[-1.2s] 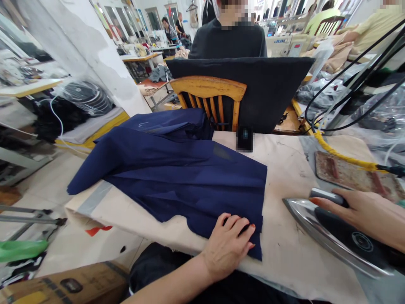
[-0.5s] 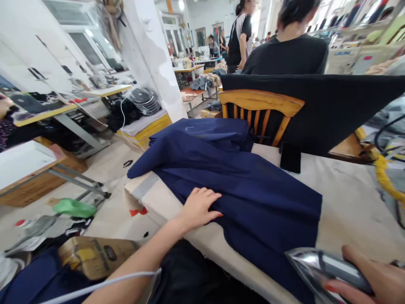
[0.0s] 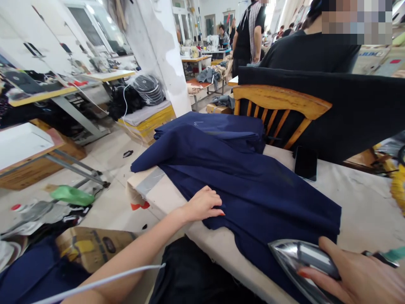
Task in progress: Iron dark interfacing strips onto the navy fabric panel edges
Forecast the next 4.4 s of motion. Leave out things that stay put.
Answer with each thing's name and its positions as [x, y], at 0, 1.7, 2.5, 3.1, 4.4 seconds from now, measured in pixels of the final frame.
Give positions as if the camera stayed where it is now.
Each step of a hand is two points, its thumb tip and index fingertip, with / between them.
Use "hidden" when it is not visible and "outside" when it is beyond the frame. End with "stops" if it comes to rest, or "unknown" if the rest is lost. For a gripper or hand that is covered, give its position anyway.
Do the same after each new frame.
steam iron: [313, 272] outside stops
navy fabric panels: [240, 196] [227, 191] [227, 190] [236, 195] [240, 194]
left hand: [226, 215]/[214, 211] [231, 227]/[238, 225] [244, 176]/[243, 174] [267, 245]/[271, 244] [282, 266]/[281, 268]

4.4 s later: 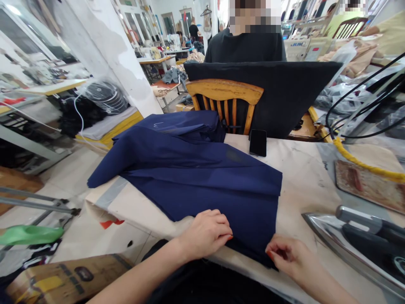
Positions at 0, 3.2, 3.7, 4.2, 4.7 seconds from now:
steam iron: [361, 245] [208, 218] [271, 247] [350, 234] [350, 234]
navy fabric panels: [196, 184] [186, 176] [191, 186] stops
left hand: [231, 236]/[232, 238] [179, 200]/[182, 193] [186, 221]/[193, 214] [188, 216]/[195, 214] [193, 181]/[197, 184]
right hand: [269, 252]/[269, 262] [186, 207]/[201, 203] [269, 237]/[272, 231] [285, 244]/[278, 229] [263, 178]/[266, 179]

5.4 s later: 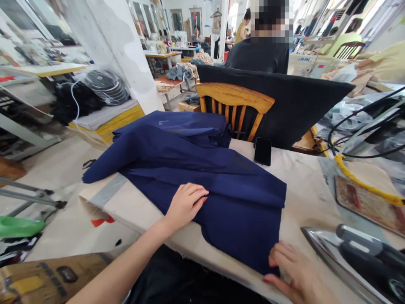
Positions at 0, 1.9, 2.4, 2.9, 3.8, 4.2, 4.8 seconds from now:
steam iron: [361, 263] [375, 277] [308, 255] [259, 240] [329, 257] [365, 266] [365, 266]
navy fabric panels: [196, 187] [197, 186] [208, 193] [204, 188] [197, 188] [192, 189] [195, 189]
left hand: [205, 197]/[210, 193] [270, 269]/[273, 250] [211, 226]/[223, 217] [188, 209]/[188, 202] [188, 208]/[189, 191] [188, 213]/[198, 213] [208, 225]/[214, 223]
right hand: [266, 271]/[273, 270] [355, 245]/[374, 251] unknown

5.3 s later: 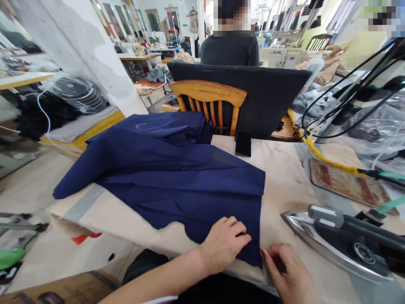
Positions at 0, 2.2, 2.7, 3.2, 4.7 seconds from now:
steam iron: [342, 243] [299, 246] [253, 243] [327, 246] [327, 246]
left hand: [247, 242]/[251, 239] [247, 253]/[248, 242] [181, 244]/[182, 210] [181, 235]/[184, 213] [207, 237]/[211, 235]
right hand: [265, 254]/[270, 260] [281, 242]/[299, 234] [240, 235]/[245, 230] unknown

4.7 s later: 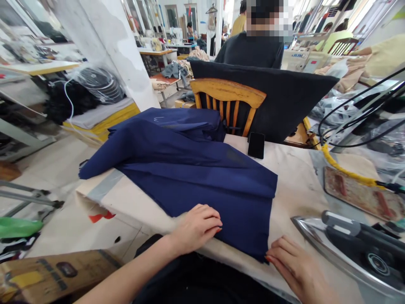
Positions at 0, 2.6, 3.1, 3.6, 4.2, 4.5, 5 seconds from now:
steam iron: [351, 249] [226, 222] [260, 231] [339, 238] stops
left hand: [220, 228]/[223, 227] [182, 199]/[183, 192] [184, 202]/[185, 187] [184, 202]/[190, 202] [195, 170]/[197, 171] [200, 169]/[200, 164] [221, 232]/[225, 229]
right hand: [272, 258]/[269, 264] [195, 208]/[214, 205] [243, 223]/[248, 218] [292, 236]/[291, 218] [259, 173]/[262, 177] [259, 178]/[264, 178] [267, 258]/[264, 260]

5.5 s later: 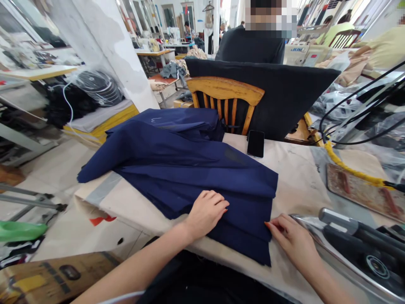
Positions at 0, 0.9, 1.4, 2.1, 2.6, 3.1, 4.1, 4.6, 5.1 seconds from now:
steam iron: [351, 249] [351, 251] [294, 237] [231, 222] [255, 229] [345, 237] stops
left hand: [227, 210]/[229, 208] [255, 251]/[261, 237] [199, 214]/[210, 208] [180, 203]/[182, 192] [183, 204]/[183, 187] [182, 204]/[189, 204] [196, 174]/[198, 169] [220, 244]/[222, 237] [227, 216]/[221, 220]
right hand: [269, 224]/[270, 231] [335, 231]/[353, 226] unknown

